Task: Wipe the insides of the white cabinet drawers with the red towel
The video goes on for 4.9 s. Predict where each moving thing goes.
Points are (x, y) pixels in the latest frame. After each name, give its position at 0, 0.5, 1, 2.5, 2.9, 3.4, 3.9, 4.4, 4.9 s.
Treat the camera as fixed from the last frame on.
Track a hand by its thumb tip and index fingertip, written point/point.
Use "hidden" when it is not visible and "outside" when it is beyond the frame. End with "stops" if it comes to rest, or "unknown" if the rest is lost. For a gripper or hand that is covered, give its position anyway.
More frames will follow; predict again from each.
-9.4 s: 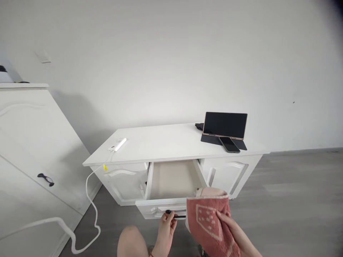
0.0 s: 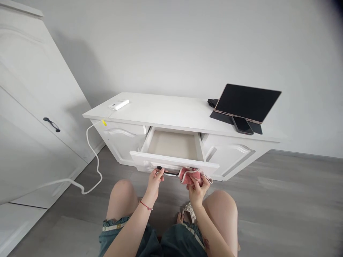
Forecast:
red towel: (191, 176) (185, 180) (170, 179) (198, 174) (216, 173) (209, 169) (207, 169) (200, 168) (190, 166)
white drawer with black handle: (174, 160) (173, 161) (170, 162) (170, 162) (172, 157) (174, 149) (174, 141) stops
left hand: (165, 168)/(162, 173) (165, 168)/(162, 173) (162, 173)/(160, 175) (167, 169)/(164, 172) (168, 163)/(165, 167) (171, 149)/(166, 154) (172, 141)/(168, 144) (170, 139)/(169, 143) (147, 167)/(145, 166)
right hand: (195, 183)/(191, 177) (186, 184)/(181, 179) (166, 182)/(162, 180) (199, 177)/(193, 176) (218, 178)/(214, 173) (211, 176)/(208, 171) (210, 176)/(207, 170) (205, 175)/(202, 169) (196, 173)/(191, 167)

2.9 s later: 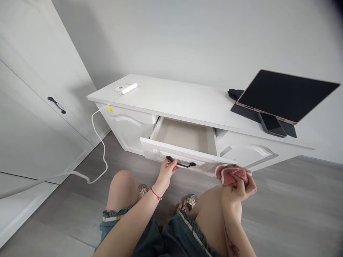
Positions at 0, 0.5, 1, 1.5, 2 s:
red towel: (232, 176) (224, 170) (222, 169) (213, 168) (202, 164)
white drawer with black handle: (184, 153) (185, 143) (185, 134) stops
left hand: (179, 159)/(174, 163) (181, 144)/(175, 148) (183, 134)/(178, 137) (181, 132)/(179, 135) (153, 159)/(151, 157)
right hand: (234, 181)/(230, 175) (225, 178)/(223, 173) (224, 177)/(222, 171) (218, 176)/(215, 170) (208, 172)/(203, 165)

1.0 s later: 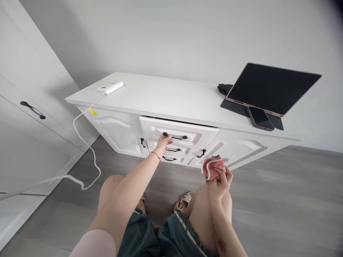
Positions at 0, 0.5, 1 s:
red towel: (213, 168) (205, 167) (193, 164)
left hand: (173, 134)/(168, 138) (171, 132)/(170, 136) (144, 162)/(142, 161)
right hand: (216, 176)/(213, 171) (210, 176)/(207, 169) (200, 172)/(195, 165)

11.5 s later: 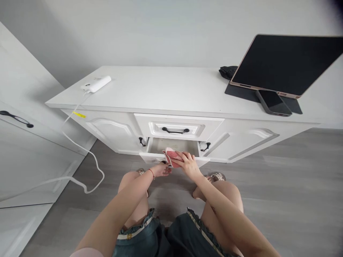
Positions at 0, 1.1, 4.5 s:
red towel: (173, 158) (189, 166) (163, 172)
left hand: (171, 162)/(173, 165) (171, 159)/(171, 161) (162, 167)/(164, 167)
right hand: (180, 163)/(172, 159) (193, 169)/(188, 165) (162, 162)/(162, 163)

